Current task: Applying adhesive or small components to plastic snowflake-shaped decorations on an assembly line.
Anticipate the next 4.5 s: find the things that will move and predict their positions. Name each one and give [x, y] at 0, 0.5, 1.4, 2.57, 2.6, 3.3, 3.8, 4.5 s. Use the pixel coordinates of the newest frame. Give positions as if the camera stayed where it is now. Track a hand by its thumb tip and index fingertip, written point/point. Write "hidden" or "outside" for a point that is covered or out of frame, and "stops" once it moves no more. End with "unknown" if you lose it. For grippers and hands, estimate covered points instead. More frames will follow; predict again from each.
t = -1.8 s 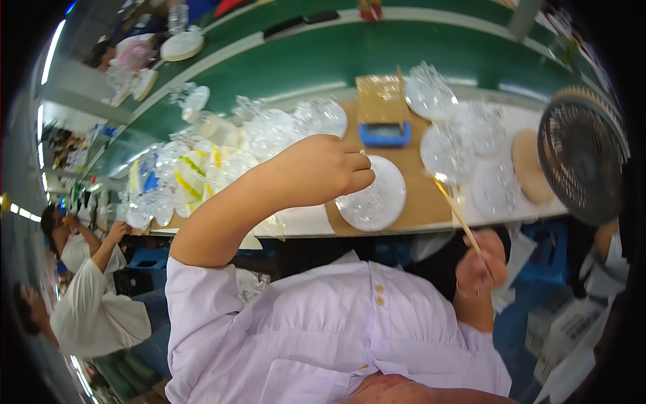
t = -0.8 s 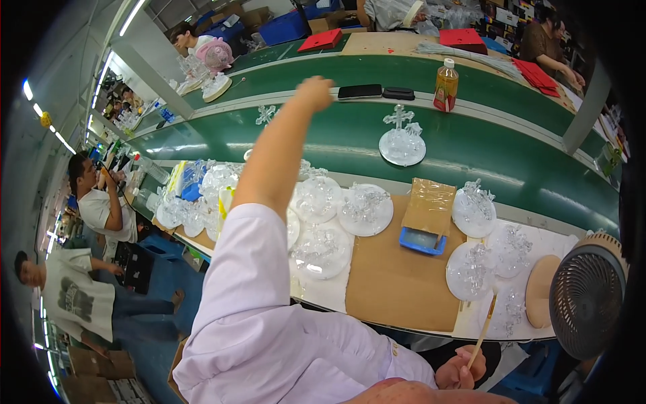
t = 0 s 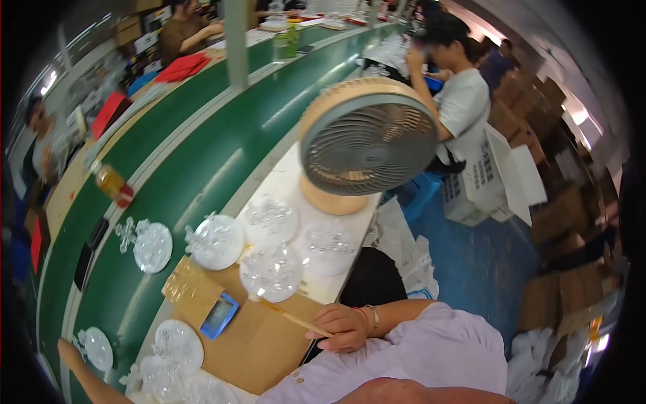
wooden glue brush: [293, 318] [311, 304] [341, 331] [218, 317] [218, 317] [217, 318] [225, 315] [323, 363]
clear cross ornament on white round base: [96, 348] [74, 355] [324, 402] [257, 351] [257, 351] [260, 349] [258, 351] [255, 353]
right hand: [326, 345]/[319, 343] [341, 340]/[343, 340] [368, 354]/[358, 348] [213, 321]/[218, 312] [212, 321]/[216, 313] [219, 312]/[217, 305] [230, 309]/[229, 301] [362, 373]/[355, 358]

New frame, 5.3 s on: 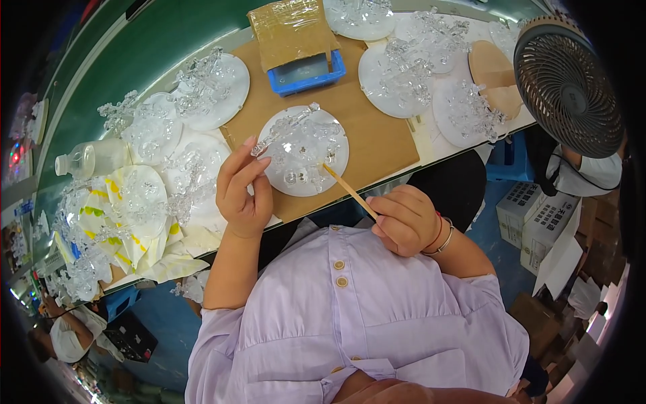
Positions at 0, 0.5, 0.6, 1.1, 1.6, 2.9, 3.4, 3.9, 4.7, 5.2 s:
wooden glue brush: [352, 193] [336, 171] [336, 176] [330, 177] [305, 171] [299, 174] [308, 144] [326, 155] [353, 160] [341, 152]
left hand: [256, 166]/[264, 159] [259, 168]/[270, 151] [262, 168]/[273, 150] [267, 170]/[274, 151] [266, 167]/[273, 148] [264, 175]/[266, 150] [268, 172]/[274, 149] [267, 174]/[272, 150] [263, 174]/[270, 149] [262, 177]/[268, 150]
right hand: [373, 221]/[382, 220] [353, 201]/[352, 200] [355, 199]/[352, 198] [338, 182]/[350, 172] [310, 173]/[318, 169] [317, 206]/[317, 204] [313, 150]/[316, 144] [329, 165]/[341, 161] [367, 159]/[374, 163] [343, 155]/[356, 153]

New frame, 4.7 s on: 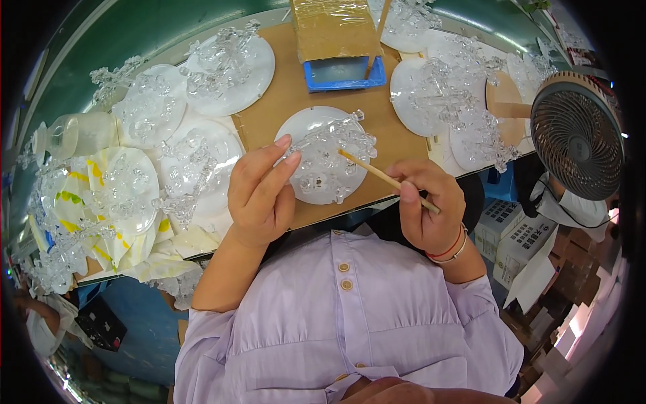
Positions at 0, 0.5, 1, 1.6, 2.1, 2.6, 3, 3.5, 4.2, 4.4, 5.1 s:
wooden glue brush: [387, 179] [378, 169] [378, 167] [393, 152] [406, 165] [407, 185] [378, 189] [383, 165] [448, 209] [445, 192] [456, 180]
clear cross ornament on white round base: [35, 141] [35, 141] [35, 141] [35, 141] [35, 141] [35, 141] [35, 141] [35, 141] [35, 141] [126, 25] hidden
left hand: [277, 177]/[296, 152] [275, 179]/[293, 153] [273, 178]/[292, 154] [271, 170]/[288, 149] [265, 167]/[277, 147] [258, 166]/[267, 144] [258, 165]/[267, 142] [263, 166]/[276, 141] unknown
right hand: [402, 180]/[407, 184] [378, 172]/[393, 173] [382, 175]/[389, 169] [396, 153]/[408, 149] [405, 171]/[418, 166] [409, 197]/[421, 190] [386, 231]/[398, 228] [391, 200]/[397, 191] [474, 258]/[481, 236] [464, 253]/[468, 238] [440, 232]/[443, 219]

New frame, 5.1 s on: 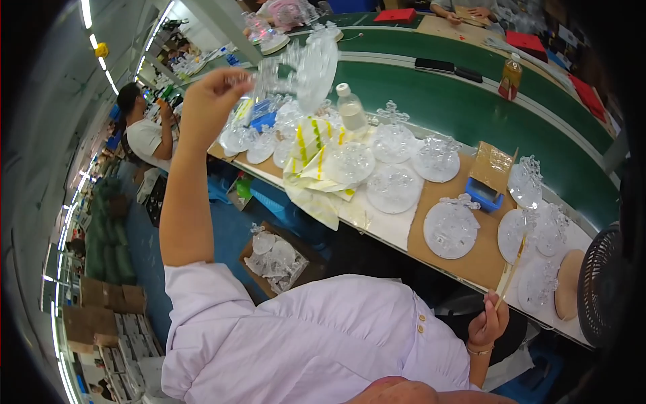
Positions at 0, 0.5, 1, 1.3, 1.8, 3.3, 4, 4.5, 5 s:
wooden glue brush: [509, 275] [492, 256] [490, 252] [488, 254] [488, 264] [490, 186] [502, 194] [504, 276] [467, 270]
clear cross ornament on white round base: [305, 71] [296, 160] [312, 145] stops
left hand: [248, 84]/[243, 75] [283, 151]/[284, 145] [309, 154]/[303, 124] [321, 199]/[303, 177] [390, 272]/[392, 268] [417, 288]/[426, 277] [415, 294]/[425, 279] [418, 295]/[428, 277] [425, 281]/[435, 261]
right hand: [483, 312]/[490, 300] [477, 288]/[478, 281] [473, 283]/[473, 279] [473, 284]/[473, 279] [474, 285]/[472, 280] [493, 183]/[498, 186] [508, 192]/[512, 195] [522, 302]/[525, 297] [468, 282]/[476, 285]

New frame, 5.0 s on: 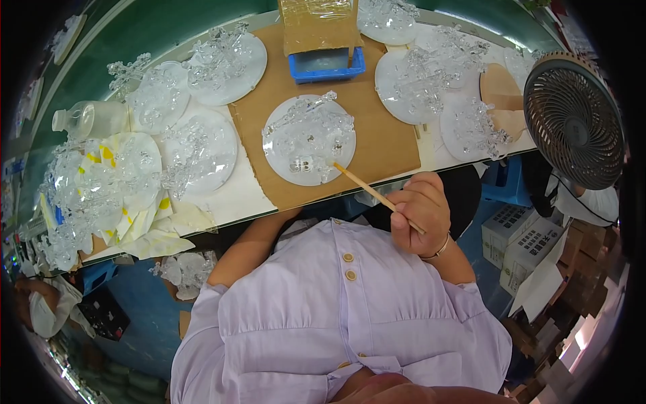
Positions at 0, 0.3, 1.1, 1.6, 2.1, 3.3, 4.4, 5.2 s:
wooden glue brush: [376, 195] [374, 193] [350, 145] [369, 130] [385, 149] [365, 193] [396, 183] [398, 157]
left hand: [326, 198]/[319, 168] [324, 186]/[315, 155] [316, 175]/[301, 140] [313, 175]/[300, 140] [316, 178]/[310, 151] [289, 126]/[283, 101] [274, 129]/[275, 101] [266, 147]/[275, 118]
right hand: [390, 213]/[402, 207] [386, 211]/[401, 208] [356, 149]/[362, 145] [376, 126]/[385, 125] [396, 154]/[402, 150] [380, 219]/[391, 213] [404, 201]/[412, 196] [407, 169]/[415, 164]

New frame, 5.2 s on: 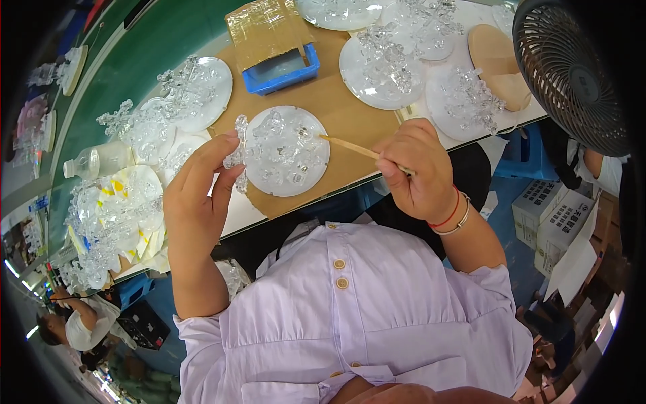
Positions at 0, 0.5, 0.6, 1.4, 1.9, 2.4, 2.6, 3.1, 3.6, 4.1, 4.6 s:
wooden glue brush: [364, 151] [362, 180] [362, 182] [348, 171] [358, 186] [347, 197] [341, 201] [366, 113] [275, 65] [363, 158] [342, 165]
clear cross ornament on white round base: [283, 149] [283, 159] [282, 163] [272, 179] [266, 179] [262, 184] [262, 186] [241, 177] [223, 171] [224, 167] [233, 164]
left hand: [236, 165]/[232, 139] [240, 167]/[230, 142] [241, 168]/[230, 145] [248, 176]/[233, 156] [259, 178]/[241, 161] [273, 185]/[252, 172] [278, 190]/[257, 178] [267, 185]/[242, 177] [268, 183]/[244, 170] [264, 181]/[241, 170] [262, 184]/[241, 171]
right hand: [377, 163]/[385, 156] [372, 188]/[380, 182] [372, 193]/[380, 187] [369, 181]/[372, 180] [373, 196]/[380, 195] [365, 216]/[374, 213] [356, 217]/[364, 216] [406, 136]/[413, 122] [270, 62]/[285, 53] [394, 166]/[399, 159] [353, 169]/[358, 164]

